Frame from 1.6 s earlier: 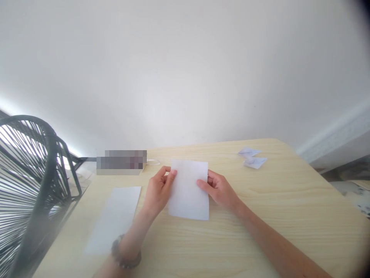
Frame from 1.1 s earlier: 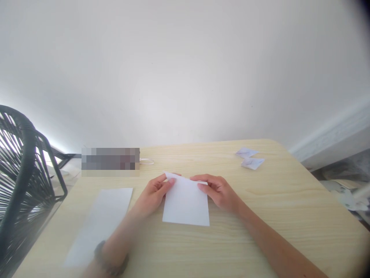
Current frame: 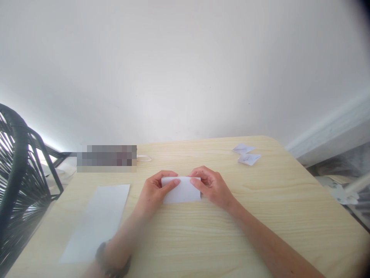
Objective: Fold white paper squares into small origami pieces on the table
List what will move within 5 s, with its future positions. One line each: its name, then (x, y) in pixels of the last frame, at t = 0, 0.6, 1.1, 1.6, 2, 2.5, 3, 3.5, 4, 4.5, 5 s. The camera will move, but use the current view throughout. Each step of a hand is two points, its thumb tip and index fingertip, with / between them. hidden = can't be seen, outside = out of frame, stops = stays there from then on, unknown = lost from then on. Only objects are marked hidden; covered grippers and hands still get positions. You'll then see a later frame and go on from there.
white paper square: (182, 190) (183, 193) (186, 195) (186, 201) (186, 199) (192, 196) (185, 195) (180, 204) (181, 201) (176, 204) (179, 206)
left hand: (179, 181)/(177, 178) (179, 181)/(178, 180) (180, 183)/(182, 185) (182, 187)/(183, 190) (181, 186)/(181, 189) (176, 185)/(182, 186) (179, 183)/(180, 185) (177, 181)/(179, 189) (179, 185)/(183, 188) (177, 183)/(180, 190) (181, 189)/(183, 194)
right hand: (192, 181)/(191, 180) (192, 180)/(190, 180) (193, 182)/(190, 181) (196, 185)/(193, 189) (196, 183)/(193, 188) (198, 180)/(197, 186) (193, 179)/(191, 183) (192, 191)/(179, 186) (192, 188)/(182, 180) (194, 194)/(180, 190) (185, 193)/(186, 195)

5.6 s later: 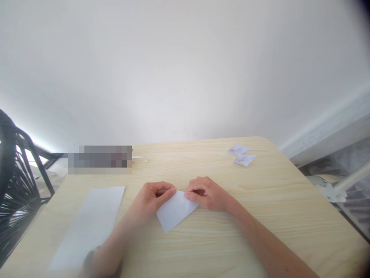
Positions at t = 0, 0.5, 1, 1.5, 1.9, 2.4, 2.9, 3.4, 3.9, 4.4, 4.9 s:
white paper square: (175, 208) (176, 208) (177, 185) (171, 177) (172, 175) (177, 176) stops
left hand: (176, 191)/(178, 197) (175, 190)/(178, 198) (169, 179)/(168, 174) (171, 185)/(174, 179) (172, 184)/(177, 179) (178, 188)/(182, 186) (181, 191)/(182, 186) (182, 193)/(182, 192) (182, 192)/(183, 198) (182, 191)/(184, 195) (182, 192)/(183, 193)
right hand: (187, 196)/(195, 204) (188, 186)/(190, 192) (181, 202)/(177, 180) (185, 188)/(180, 186) (186, 189)/(180, 186) (187, 184)/(186, 185) (185, 181)/(189, 181) (184, 182)/(192, 161) (189, 176)/(191, 194) (189, 176)/(188, 194) (189, 177)/(186, 180)

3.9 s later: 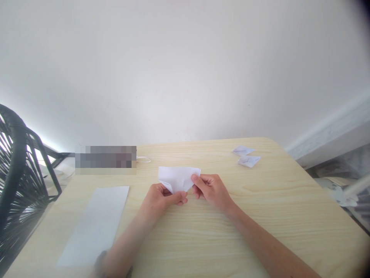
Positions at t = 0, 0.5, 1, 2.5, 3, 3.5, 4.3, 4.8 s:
white paper square: (179, 178) (180, 177) (179, 178) (177, 180) (175, 184) (176, 186) (175, 185) (179, 182)
left hand: (186, 192)/(187, 198) (186, 192)/(188, 196) (187, 193)/(187, 194) (178, 186)/(187, 191) (174, 181)/(184, 186) (178, 183)/(182, 192) (178, 183)/(182, 186) (175, 180)/(182, 182)
right hand: (193, 177)/(195, 194) (193, 177)/(192, 195) (193, 178)/(190, 181) (192, 187)/(180, 186) (191, 191)/(178, 189) (189, 192)/(178, 187) (188, 190)/(183, 189) (184, 189)/(188, 186)

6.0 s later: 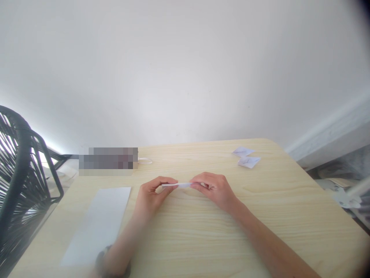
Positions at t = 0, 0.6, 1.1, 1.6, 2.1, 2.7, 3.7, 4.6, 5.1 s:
left hand: (175, 187)/(175, 184) (173, 190)/(181, 187) (176, 185)/(178, 181) (173, 186)/(186, 181) (172, 190)/(184, 190) (179, 190)/(183, 186) (171, 188)/(177, 186) (173, 188)/(177, 187) (176, 191)/(180, 187)
right hand: (194, 186)/(191, 184) (199, 187)/(196, 187) (197, 180)/(192, 179) (198, 180)/(190, 180) (203, 183)/(190, 187) (191, 185)/(189, 185) (197, 184)/(192, 185) (193, 188)/(192, 188) (199, 183)/(195, 182)

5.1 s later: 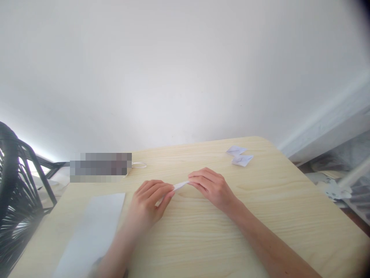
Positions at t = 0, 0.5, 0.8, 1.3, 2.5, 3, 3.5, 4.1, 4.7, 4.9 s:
white paper square: (181, 185) (174, 186) (176, 184) (177, 184) (174, 184) (178, 187) (178, 188) (180, 186) (176, 184) (176, 184)
left hand: (170, 194)/(175, 190) (170, 189)/(166, 170) (168, 187)/(167, 178) (170, 190)/(172, 188) (172, 192)/(172, 183) (172, 196)/(180, 187) (170, 195)/(177, 189) (171, 195)/(181, 187) (169, 191)/(173, 184) (169, 192)/(174, 185)
right hand: (193, 184)/(189, 183) (193, 186)/(185, 185) (190, 186)/(188, 175) (191, 186)/(187, 185) (191, 184)/(184, 180) (188, 187)/(185, 182) (189, 189)/(184, 185) (189, 187)/(184, 187) (190, 185)/(186, 183) (191, 185)/(186, 183)

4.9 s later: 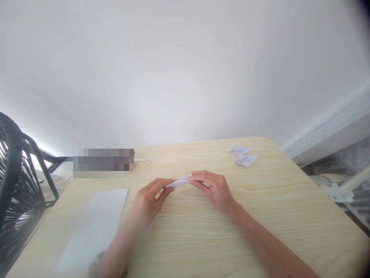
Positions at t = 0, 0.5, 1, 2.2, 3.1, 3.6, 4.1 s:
white paper square: (179, 182) (175, 189) (175, 193) (170, 219) (178, 201) (184, 191) (186, 203)
left hand: (172, 190)/(177, 183) (176, 193)/(177, 188) (178, 196)/(178, 187) (180, 193)/(184, 204) (182, 194)/(181, 183) (174, 189)/(178, 175) (180, 202)/(184, 203)
right hand: (194, 183)/(189, 181) (191, 186)/(188, 179) (189, 185)/(187, 181) (188, 198)/(182, 199) (191, 182)/(192, 189) (198, 171)/(199, 182) (189, 185)/(184, 185)

